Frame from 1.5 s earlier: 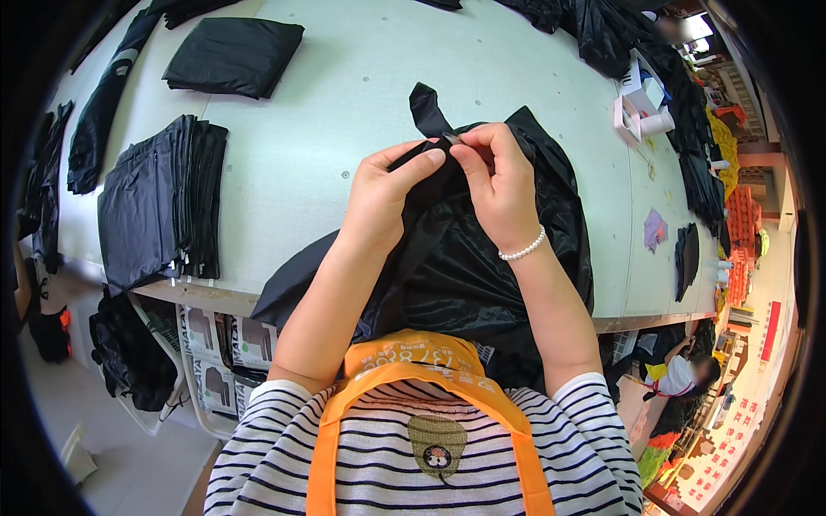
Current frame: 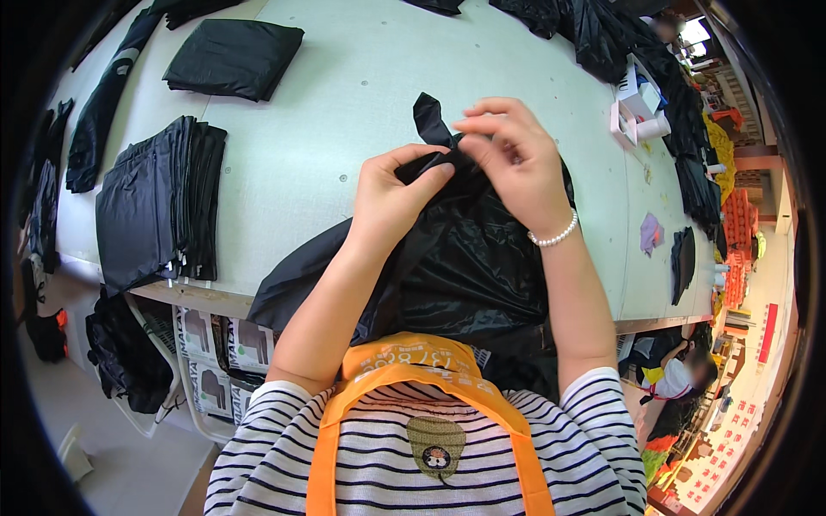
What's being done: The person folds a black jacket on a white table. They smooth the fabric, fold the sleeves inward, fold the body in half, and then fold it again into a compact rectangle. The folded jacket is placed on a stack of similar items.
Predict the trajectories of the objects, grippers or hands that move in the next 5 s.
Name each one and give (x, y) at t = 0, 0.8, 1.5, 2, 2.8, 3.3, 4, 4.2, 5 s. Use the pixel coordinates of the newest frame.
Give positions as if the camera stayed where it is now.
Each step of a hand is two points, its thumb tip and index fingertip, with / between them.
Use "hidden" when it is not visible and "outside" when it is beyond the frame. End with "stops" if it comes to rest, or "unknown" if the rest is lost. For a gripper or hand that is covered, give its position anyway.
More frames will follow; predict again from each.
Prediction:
black jacket: (458, 258) (468, 265) (471, 268) (470, 275) (488, 229) (577, 215) (611, 209) stops
small metal thread snips: hidden hidden (509, 175) (497, 188) (564, 153) (622, 156) (642, 149) (635, 151) (617, 152)
left hand: (449, 173)/(448, 161) (462, 190)/(457, 183) (456, 180)/(451, 173) (462, 193)/(459, 183) (402, 169)/(391, 144) (599, 150)/(569, 73) (624, 140)/(613, 140) (622, 152)/(612, 148) (611, 149)/(608, 140)
right hand: (466, 136)/(469, 133) (482, 157)/(487, 163) (503, 187)/(517, 172) (495, 194)/(507, 188) (560, 154)/(560, 157) (609, 155)/(602, 147) (634, 146)/(627, 147) (627, 150)/(621, 153) (624, 155)/(614, 158)

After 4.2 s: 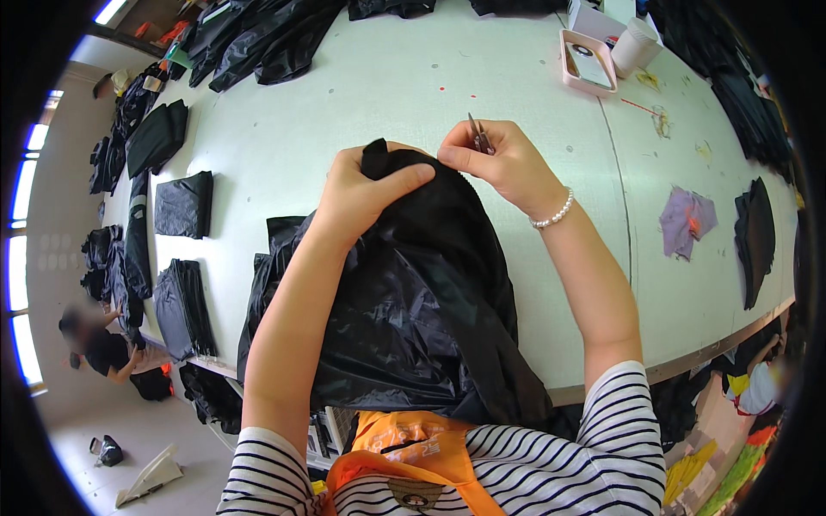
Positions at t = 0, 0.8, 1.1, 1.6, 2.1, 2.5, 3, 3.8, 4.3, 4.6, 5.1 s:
black jacket: (407, 297) (397, 290) (394, 290) (393, 288) (394, 303) (305, 378) (333, 492) outside (303, 339) (313, 298) (338, 287)
small metal thread snips: (480, 137) (435, 166) (426, 162) (427, 162) hidden hidden hidden hidden hidden hidden hidden
left hand: (424, 170)/(421, 166) (412, 172)/(402, 160) (410, 173)/(401, 163) (410, 172)/(402, 162) (368, 218)/(317, 204) (284, 392)/(303, 370) outside/(293, 512) outside unknown
right hand: (440, 155)/(444, 162) (442, 167)/(444, 175) (431, 163)/(435, 171) (430, 162)/(433, 171) (426, 209)/(427, 223) (372, 379)/(349, 354) (398, 456)/(382, 453) unknown

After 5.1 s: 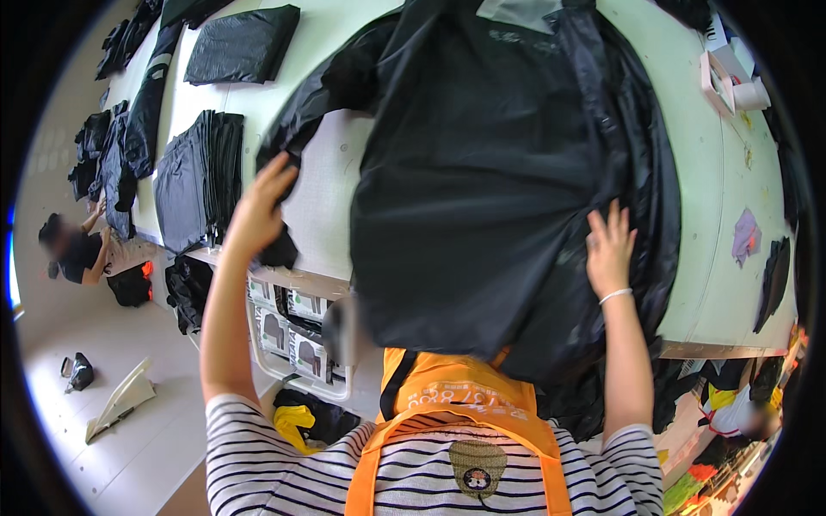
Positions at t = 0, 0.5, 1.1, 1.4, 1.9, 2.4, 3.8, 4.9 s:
black jacket: (490, 174) (504, 160) (544, 171) (495, 239) (549, 227) (582, 293) (551, 190) (358, 220)
small metal thread snips: hidden hidden (525, 258) (523, 255) (585, 285) (608, 334) hidden (293, 234)
left hand: (283, 208)/(297, 171) (417, 266)/(421, 257) (410, 292)/(449, 297) (313, 328)/(319, 319) (533, 402)/(539, 396) (553, 371)/(564, 376) (346, 263)/(349, 251) (251, 254)/(245, 231)
right hand: (595, 237)/(592, 212) (475, 270)/(482, 239) (516, 249)/(480, 248) (511, 257)/(494, 259) (572, 290)/(566, 301) (590, 340)/(591, 348) (627, 319)/(635, 303) (282, 247)/(285, 240)

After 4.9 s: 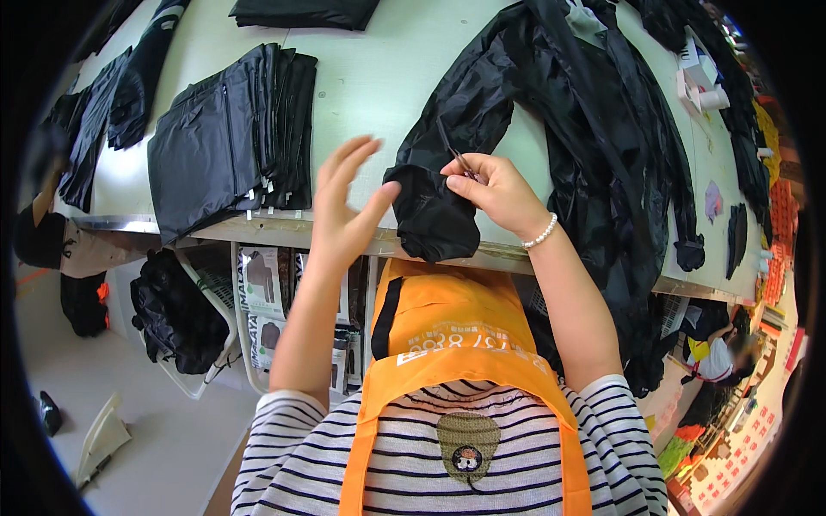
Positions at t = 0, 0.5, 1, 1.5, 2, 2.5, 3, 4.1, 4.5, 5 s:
black jacket: (581, 148) (581, 152) (580, 150) (585, 151) (593, 151) (591, 150) (599, 148) (602, 146) (608, 147) (599, 150)
small metal thread snips: (465, 166) (510, 177) (503, 172) (529, 143) (508, 176) (503, 170) (532, 175) (532, 155) (539, 174) (515, 160)
left hand: (393, 190)/(385, 161) (441, 164)/(446, 130) (454, 192)/(463, 152) (442, 153)/(451, 161) (449, 142)/(462, 156) (459, 148)/(470, 160) (441, 150)/(458, 161) (469, 165)/(469, 176) (475, 161)/(478, 171) (483, 163)/(484, 151)
right hand: (447, 180)/(442, 176) (479, 185)/(483, 166) (477, 185)/(482, 188) (502, 145)/(505, 147) (501, 182)/(514, 172) (493, 173)/(509, 165) (508, 177)/(511, 171) (524, 171)/(526, 162) (504, 185)/(519, 164) (498, 161)/(506, 161)

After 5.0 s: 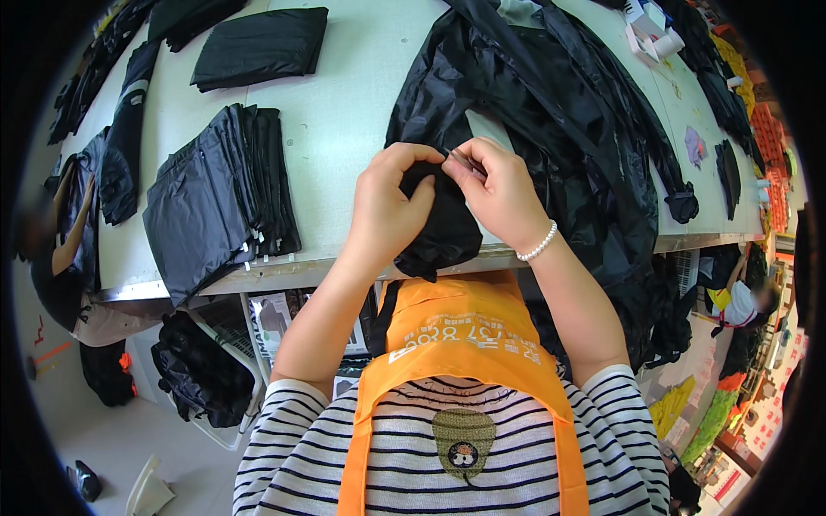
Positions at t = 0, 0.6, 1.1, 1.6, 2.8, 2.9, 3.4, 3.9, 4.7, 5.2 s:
black jacket: (542, 129) (545, 122) (545, 116) (544, 113) (552, 131) (557, 128) (548, 136) (549, 144) (551, 149) (562, 150)
small metal thread snips: (465, 163) (456, 156) (453, 164) hidden hidden (554, 162) (518, 242) (518, 259) (497, 254) (481, 249)
left hand: (435, 174)/(433, 162) (412, 151)/(414, 148) (425, 148)/(428, 151) (398, 137)/(404, 142) (430, 181)/(415, 172) (500, 263)/(483, 256) (379, 232)/(379, 228) (417, 250)/(419, 248) (428, 248)/(430, 245) (436, 246)/(435, 247)
right hand: (448, 168)/(457, 165) (454, 166)/(464, 160) (447, 170)/(454, 168) (455, 203)/(457, 148) (493, 181)/(497, 183) (531, 169)/(534, 167) (489, 239)/(505, 232) (497, 268)/(513, 242) (472, 242)/(483, 225) (473, 259)/(480, 246)

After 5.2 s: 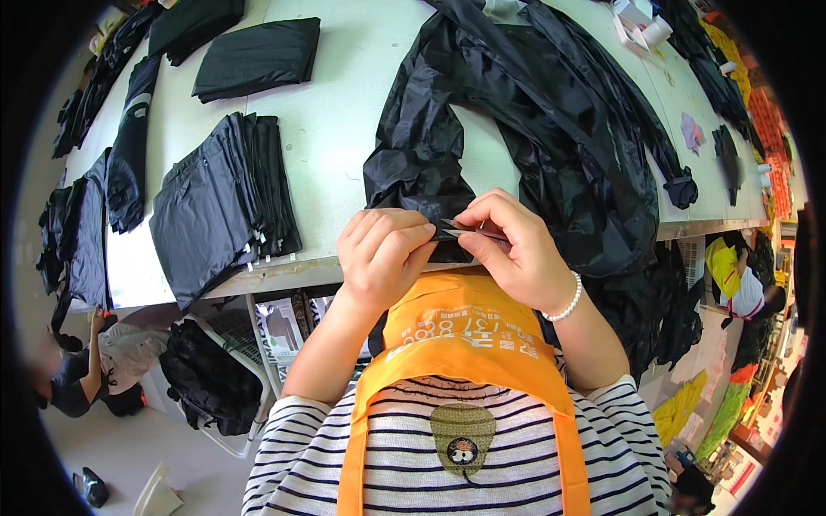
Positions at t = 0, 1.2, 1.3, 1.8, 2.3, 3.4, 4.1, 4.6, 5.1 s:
black jacket: (542, 129) (595, 160) (593, 170) (626, 175) (632, 176) (643, 167) (650, 173) (659, 169) (666, 171)
small metal thread snips: (470, 231) (650, 241) (652, 236) hidden hidden hidden (686, 216) (684, 221) (683, 226)
left hand: (426, 231)/(424, 229) (517, 226)/(514, 216) (478, 229)/(463, 216) (624, 274)/(610, 259) (627, 230)/(634, 232) (653, 242)/(655, 249) (664, 237)/(665, 245) (668, 226)/(669, 231) (675, 222)/(676, 226)
right hand: (462, 240)/(468, 227) (642, 236)/(642, 235) (643, 230)/(644, 231) (653, 219)/(649, 219) (677, 262)/(672, 232) (664, 253)/(668, 239) (678, 226)/(674, 232) (687, 226)/(680, 210) (683, 233)/(686, 222)

